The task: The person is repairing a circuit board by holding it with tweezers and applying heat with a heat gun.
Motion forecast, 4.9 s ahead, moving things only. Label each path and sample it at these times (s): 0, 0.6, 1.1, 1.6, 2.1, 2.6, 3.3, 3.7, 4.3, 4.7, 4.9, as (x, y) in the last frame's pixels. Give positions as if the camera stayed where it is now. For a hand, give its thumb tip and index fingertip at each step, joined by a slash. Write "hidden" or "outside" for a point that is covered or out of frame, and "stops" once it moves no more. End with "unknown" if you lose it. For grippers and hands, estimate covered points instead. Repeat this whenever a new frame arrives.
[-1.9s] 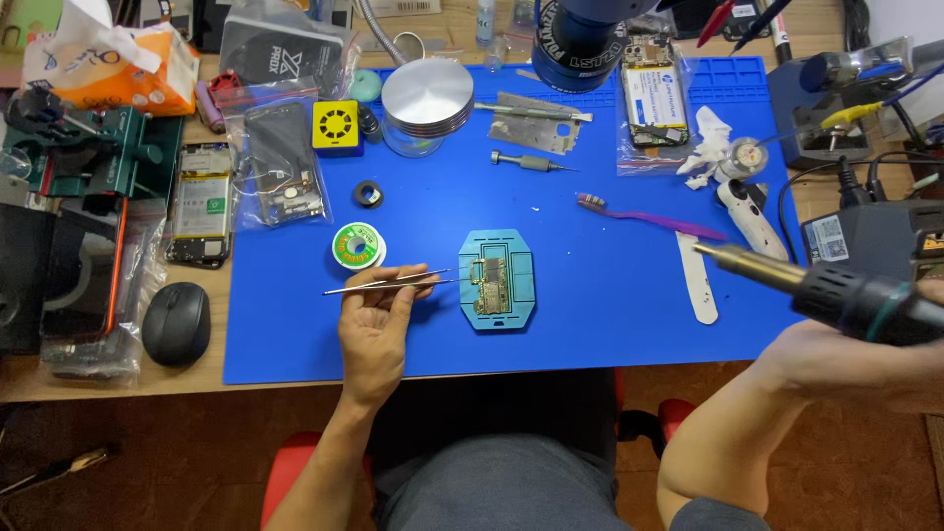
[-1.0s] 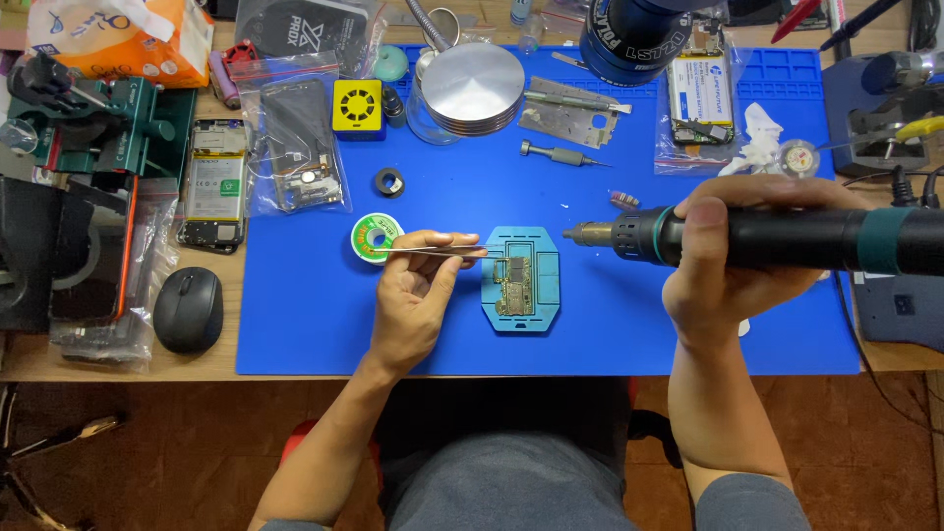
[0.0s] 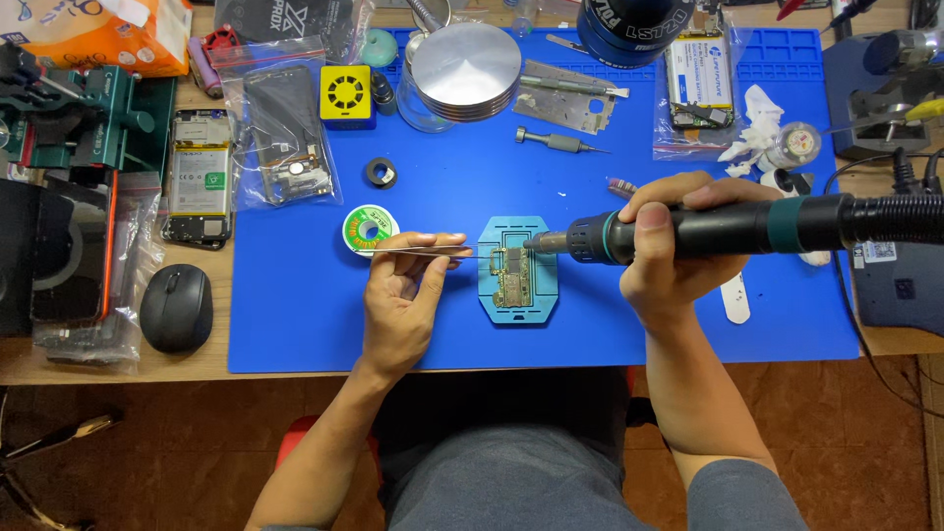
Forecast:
black and teal heat gun: (696, 232) (693, 226) (680, 228) (663, 206) (653, 217) (649, 232) (655, 231) (660, 229) (665, 227) (663, 229) (654, 233)
right hand: (652, 205)/(707, 199) (651, 200)/(700, 194) (636, 206)/(685, 197) (610, 183)/(661, 174) (592, 197)/(641, 196) (594, 203)/(642, 204) (598, 208)/(651, 206) (607, 203)/(660, 201) (603, 202)/(657, 203) (605, 202)/(657, 204) (597, 208)/(649, 210)

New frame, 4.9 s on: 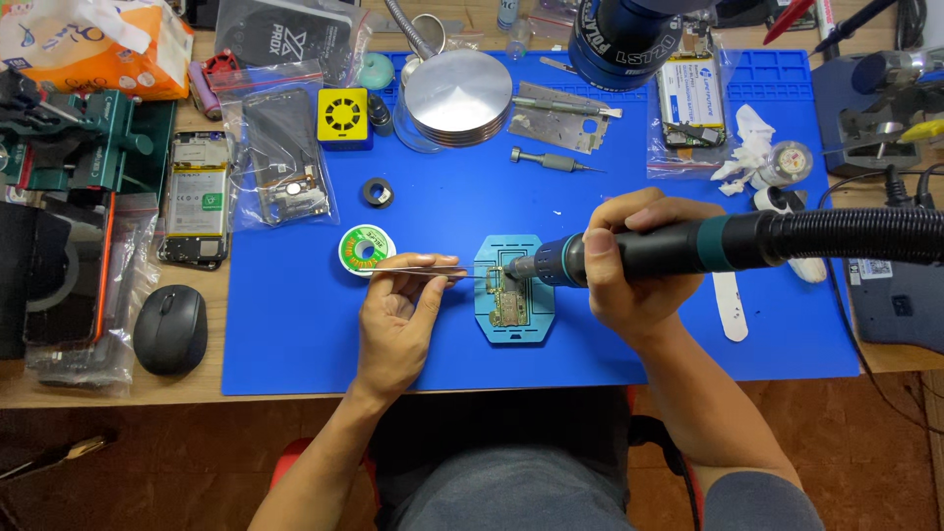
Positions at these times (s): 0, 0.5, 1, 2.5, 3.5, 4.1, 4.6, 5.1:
right hand: (589, 228)/(641, 230) (599, 225)/(652, 224) (596, 224)/(648, 223) (602, 228)/(652, 215) (602, 217)/(657, 219) stops

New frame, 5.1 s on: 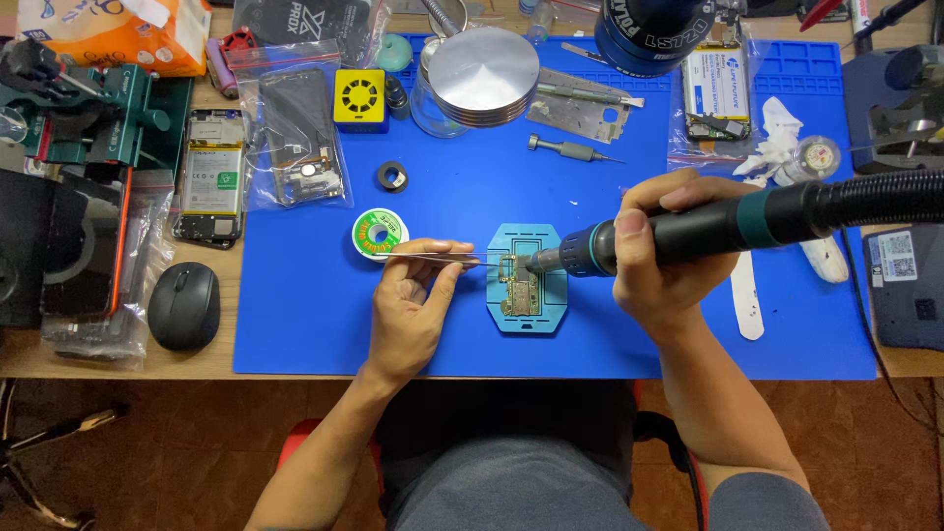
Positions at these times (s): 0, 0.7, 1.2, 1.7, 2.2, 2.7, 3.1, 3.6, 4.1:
black and teal heat gun: (677, 235) (663, 238) (666, 237) (663, 237) (659, 237) (659, 239) (668, 234) (667, 234) (688, 225)
right hand: (626, 205)/(680, 207) (612, 207)/(665, 211) (612, 207)/(668, 210) (610, 207)/(663, 212) (606, 208)/(660, 213) (608, 209)/(662, 215) (616, 206)/(670, 208) (620, 205)/(672, 208) (635, 198)/(685, 200)

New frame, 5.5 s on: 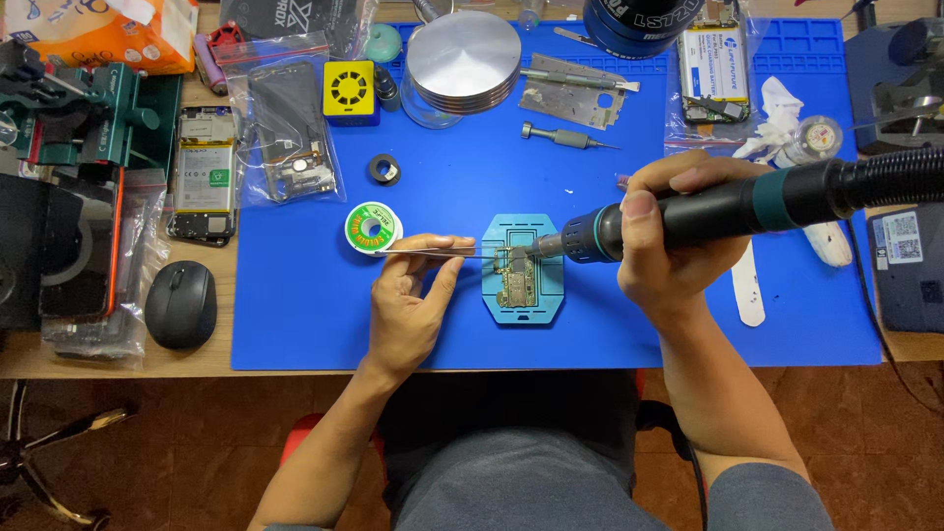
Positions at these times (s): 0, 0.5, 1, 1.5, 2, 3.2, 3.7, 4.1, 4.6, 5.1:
black and teal heat gun: (689, 217) (689, 218) (691, 217) (688, 219) (675, 223) (678, 222) (686, 224) (665, 229) (671, 228) (684, 224)

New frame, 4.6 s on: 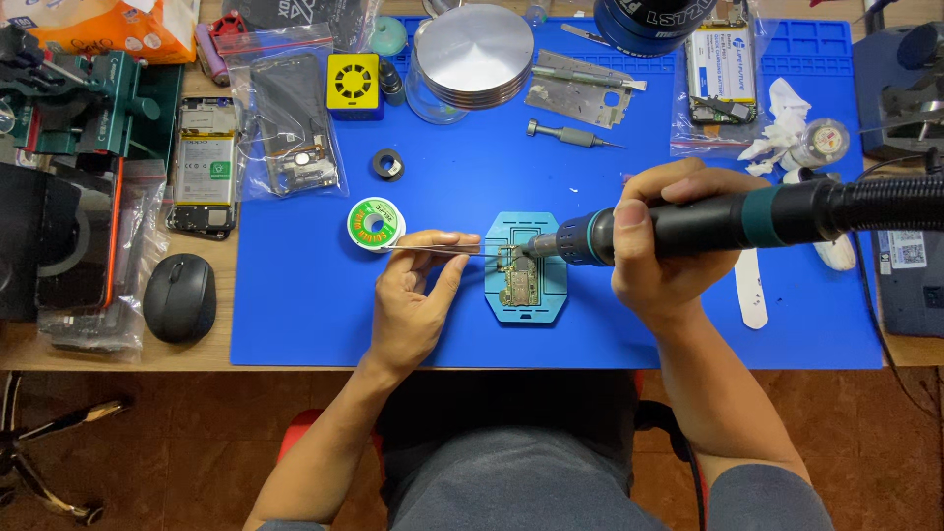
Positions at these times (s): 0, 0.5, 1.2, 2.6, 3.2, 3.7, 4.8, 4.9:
right hand: (632, 202)/(688, 192) (647, 195)/(698, 188) (634, 197)/(688, 191) (640, 192)/(690, 184) (636, 193)/(689, 185) (631, 194)/(683, 185) (614, 193)/(667, 195) (618, 189)/(672, 193)

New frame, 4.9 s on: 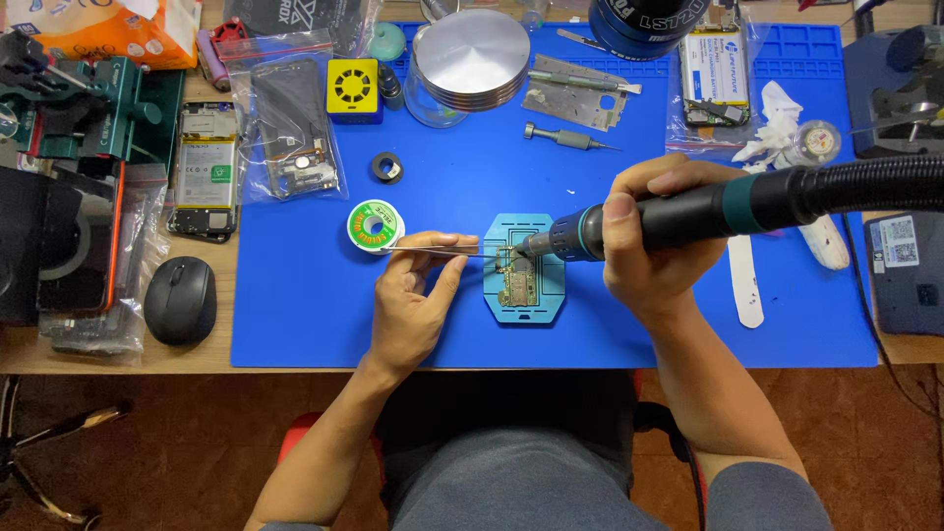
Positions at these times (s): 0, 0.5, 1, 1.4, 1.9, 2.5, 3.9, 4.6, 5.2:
black and teal heat gun: (665, 218) (668, 217) (670, 218) (692, 213) (692, 213) (691, 214) (686, 211) (680, 213) (691, 210)
right hand: (613, 189)/(666, 194) (614, 192)/(669, 193) (621, 197)/(672, 185) (646, 185)/(696, 182) (645, 187)/(696, 181) (643, 189)/(694, 183) (634, 184)/(687, 187) (628, 184)/(680, 186) (635, 181)/(686, 182)

